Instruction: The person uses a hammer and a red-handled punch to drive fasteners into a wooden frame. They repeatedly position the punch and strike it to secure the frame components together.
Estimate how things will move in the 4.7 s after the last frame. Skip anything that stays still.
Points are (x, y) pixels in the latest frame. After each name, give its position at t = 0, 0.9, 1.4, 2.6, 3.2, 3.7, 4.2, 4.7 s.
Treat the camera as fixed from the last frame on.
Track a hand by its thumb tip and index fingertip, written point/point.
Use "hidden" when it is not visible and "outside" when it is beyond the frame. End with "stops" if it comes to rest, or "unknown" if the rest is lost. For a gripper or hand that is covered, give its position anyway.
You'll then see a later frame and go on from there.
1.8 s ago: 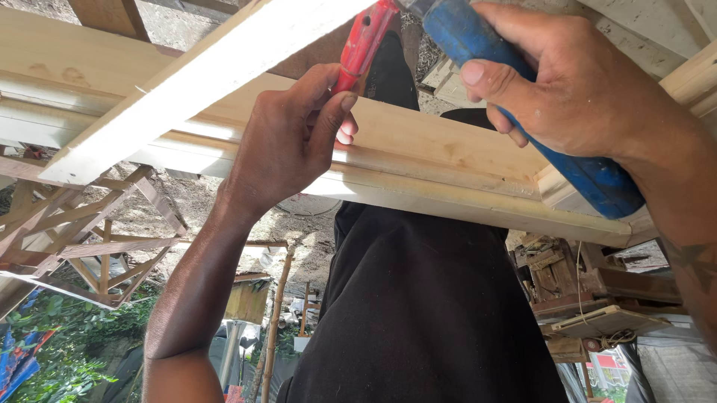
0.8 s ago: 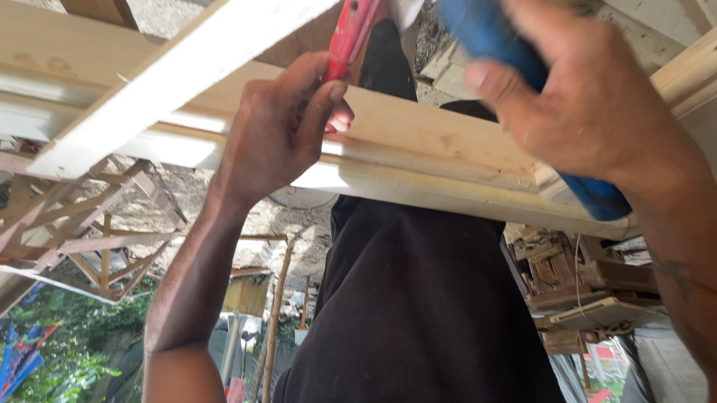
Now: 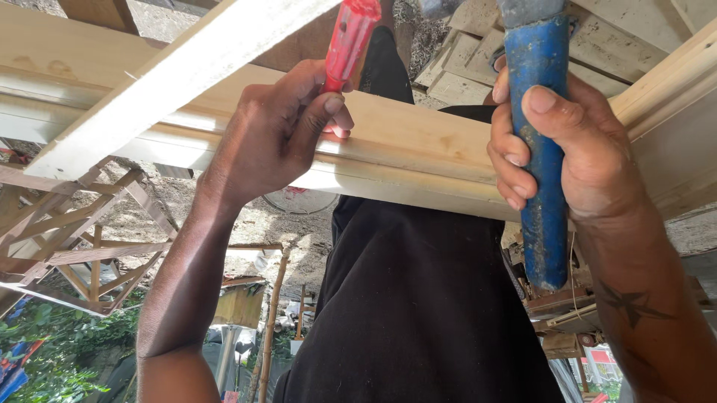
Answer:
red-handled punch: (338, 71) (363, 86) (357, 91) (358, 82) (351, 71) (355, 85) (360, 86) (333, 67)
blue-handled claw hammer: (538, 95) (619, 127) (630, 124) (584, 139) (587, 121) (607, 119) outside (701, 136)
left hand: (338, 95)/(345, 74) (354, 113)/(365, 88) (351, 114)/(362, 96) (353, 109)/(361, 95) (346, 96)/(357, 82) (348, 110)/(356, 94) (352, 110)/(362, 100) (331, 95)/(342, 78)
right hand: (541, 95)/(498, 94) (625, 99)/(559, 131) (618, 103)/(555, 128) (595, 134)/(547, 150) (593, 115)/(533, 129) (613, 94)/(542, 123) (704, 121)/(608, 119) outside/(640, 103)

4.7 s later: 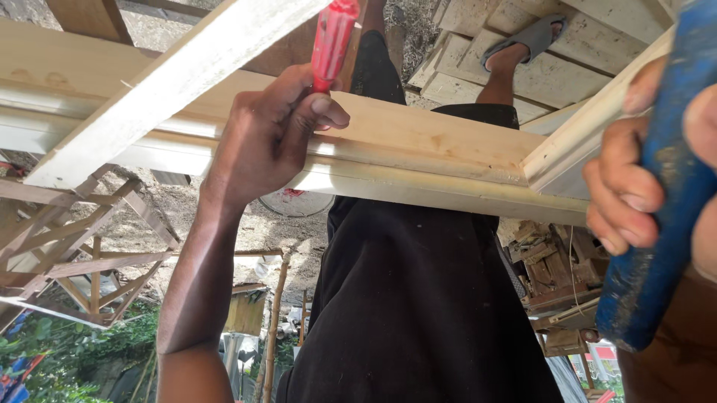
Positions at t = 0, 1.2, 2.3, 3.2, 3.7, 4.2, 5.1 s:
red-handled punch: (326, 69) (333, 60) (332, 55) (334, 63) (334, 62) (336, 51) (339, 59)
blue-handled claw hammer: (679, 129) (522, 119) (498, 87) (528, 81) (544, 77) (537, 78) (535, 109)
left hand: (324, 97)/(335, 80) (336, 88)/(342, 86) (335, 81)/(339, 74) (339, 84)/(347, 77) (338, 84)/(344, 81) (341, 75)/(347, 75) (341, 81)/(347, 77)
right hand: (694, 127)/(621, 99) (479, 128)/(491, 98) (430, 42)/(443, 48) unknown

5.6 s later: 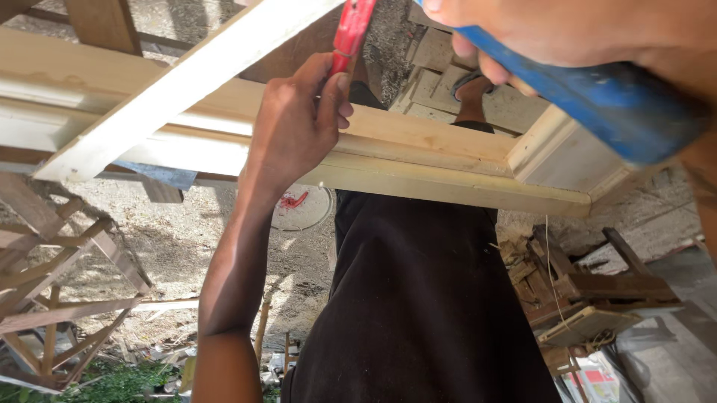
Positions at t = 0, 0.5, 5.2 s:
right hand: (449, 5)/(481, 50) (478, 24)/(497, 68) unknown

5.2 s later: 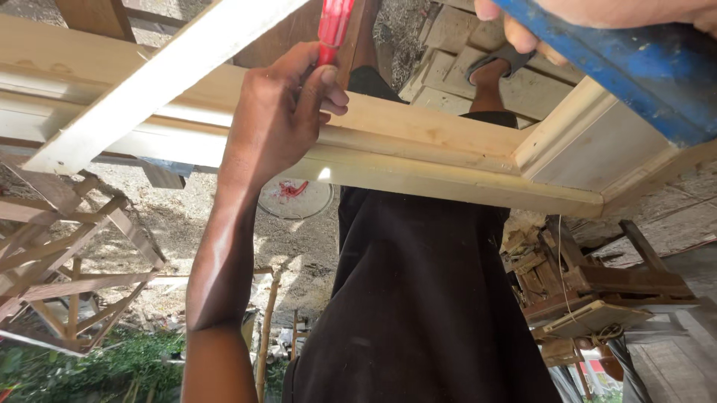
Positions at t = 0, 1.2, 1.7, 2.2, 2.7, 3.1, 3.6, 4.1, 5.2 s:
red-handled punch: (328, 46) (331, 23) (278, 22) (275, 42) (325, 34) (345, 31) (357, 40) (361, 52) (350, 59)
blue-handled claw hammer: hidden (543, 116) (478, 41) (485, 45) (491, 119) (511, 107) (547, 64) (566, 75) (583, 63)
left hand: (333, 63)/(340, 58) (332, 56)/(338, 57) (284, 20)/(303, 25) (283, 58)/(288, 52) (327, 61)/(339, 43) (343, 56)/(342, 55) (352, 65)/(351, 55) (353, 76)/(363, 54) (351, 74)/(355, 66)

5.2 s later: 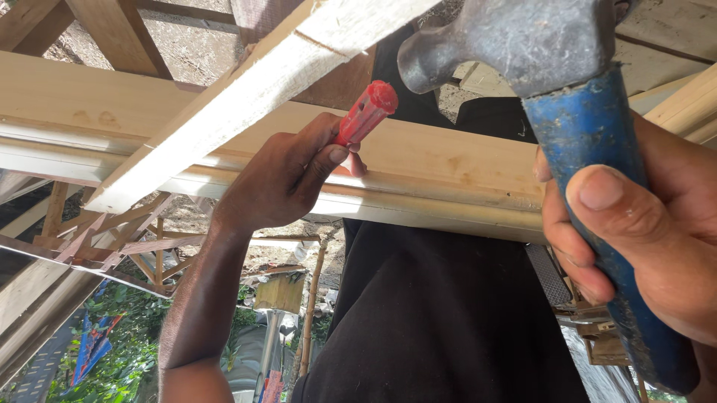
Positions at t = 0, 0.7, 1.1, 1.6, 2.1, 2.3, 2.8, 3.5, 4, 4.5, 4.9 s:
red-handled punch: (350, 131) (351, 131) (350, 125) (352, 129) (358, 121) (346, 116) (336, 114) (353, 118) (355, 120) (344, 113) (336, 114)
blue-handled claw hammer: (594, 162) (710, 168) (653, 153) (634, 161) (701, 167) (708, 167) (583, 167) (572, 174) (707, 164) (693, 161) (594, 170)
left hand: (348, 149)/(356, 134) (347, 150)/(354, 136) (345, 145)/(353, 133) (349, 149)/(355, 138) (346, 142)/(359, 128) (340, 138)/(351, 126) (333, 134)/(349, 125) (348, 143)/(355, 135) (348, 144)/(355, 135) (339, 139)/(351, 138) (333, 138)/(352, 135)
right hand: (576, 173)/(545, 181) (642, 183)/(591, 189) (639, 150)/(572, 171) (623, 168)/(565, 175) (695, 174)/(607, 186) (700, 164)/(623, 176) (571, 171)/(542, 177) (568, 152)/(525, 178) (676, 164)/(600, 181) (706, 153)/(621, 163) (584, 167)/(547, 175)

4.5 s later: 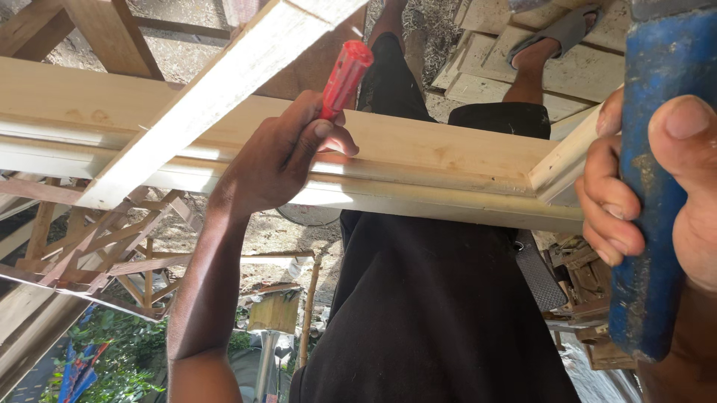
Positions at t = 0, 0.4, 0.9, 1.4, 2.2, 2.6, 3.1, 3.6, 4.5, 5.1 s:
red-handled punch: (334, 100) (327, 99) (330, 99) (338, 104) (344, 103) (328, 100) (305, 84) (384, 128) (450, 234) (457, 235)
blue-handled claw hammer: (655, 123) (568, 136) (543, 128) (524, 126) (588, 137) (594, 132) (512, 130) (561, 165) (613, 202) (557, 255)
left hand: (330, 122)/(341, 126) (324, 120)/(342, 122) (325, 120)/(343, 114) (332, 122)/(340, 122) (338, 122)/(347, 121) (324, 117)/(335, 117) (304, 115)/(312, 109) (382, 163)/(379, 125) (449, 254)/(455, 225) (453, 259)/(460, 234)
right hand: (664, 112)/(593, 135) (558, 130)/(527, 147) (533, 121)/(505, 149) (511, 117)/(488, 148) (601, 140)/(555, 164) (604, 123)/(558, 147) (484, 132)/(483, 135) (423, 101)/(439, 99) (558, 197)/(562, 201) (540, 256)/(533, 247)

